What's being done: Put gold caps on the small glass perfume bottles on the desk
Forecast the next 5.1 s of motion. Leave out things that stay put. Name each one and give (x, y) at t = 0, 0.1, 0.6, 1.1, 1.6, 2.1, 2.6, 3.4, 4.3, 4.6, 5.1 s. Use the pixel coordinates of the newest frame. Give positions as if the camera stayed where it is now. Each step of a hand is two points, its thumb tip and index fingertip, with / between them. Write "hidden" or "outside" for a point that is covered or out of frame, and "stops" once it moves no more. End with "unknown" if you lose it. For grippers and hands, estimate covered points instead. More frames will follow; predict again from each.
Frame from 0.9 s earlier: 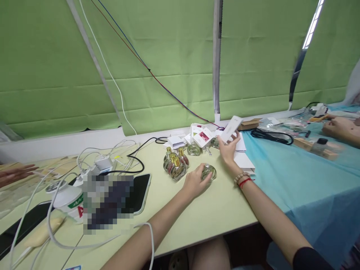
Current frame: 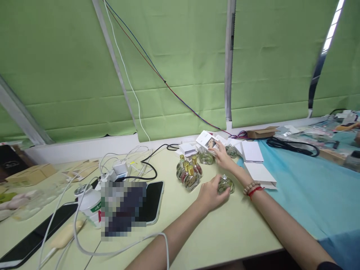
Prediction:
white perfume box with gold picture: (208, 141) (207, 141) (198, 144) (203, 141) stops
round clear glass perfume bottle: (226, 184) (225, 185) (225, 186) (223, 183) (220, 177) stops
small silver spray nozzle: hidden hidden hidden (224, 162) (222, 162) (220, 158) (225, 160) (219, 159) (216, 166) stops
left hand: (229, 189)/(224, 180) (229, 189)/(224, 181) (229, 191)/(225, 181) (227, 186)/(221, 177) (223, 180)/(219, 173) (223, 180)/(219, 172) (223, 180)/(220, 172) (220, 183)/(217, 171) stops
right hand: (216, 153)/(209, 148) (217, 151)/(209, 147) (206, 143)/(197, 139) (226, 165)/(224, 162) (224, 165)/(221, 164) (221, 159)/(219, 158) (226, 154)/(227, 158) (221, 158)/(216, 158) (217, 168)/(215, 164) stops

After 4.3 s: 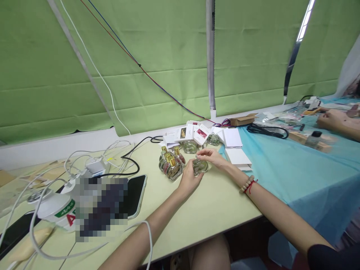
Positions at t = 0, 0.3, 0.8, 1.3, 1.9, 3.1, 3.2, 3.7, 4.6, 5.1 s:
round clear glass perfume bottle: (200, 166) (200, 166) (200, 166) (200, 166) (200, 166) (199, 168) (198, 167) (197, 166) (190, 163) (184, 162)
left hand: (202, 172)/(199, 161) (202, 172)/(199, 161) (202, 172)/(199, 162) (202, 172)/(199, 162) (203, 172)/(199, 161) (204, 169)/(199, 162) (203, 168)/(198, 161) (202, 167)/(197, 161) (206, 175)/(208, 164) (203, 176)/(208, 170)
right hand: (198, 158)/(196, 155) (198, 156)/(196, 154) (198, 158)/(197, 155) (198, 158)/(196, 152) (212, 140)/(208, 139) (198, 149)/(198, 148) (199, 147)/(198, 146) (197, 160)/(195, 156) (195, 166)/(190, 159) (192, 153)/(192, 148)

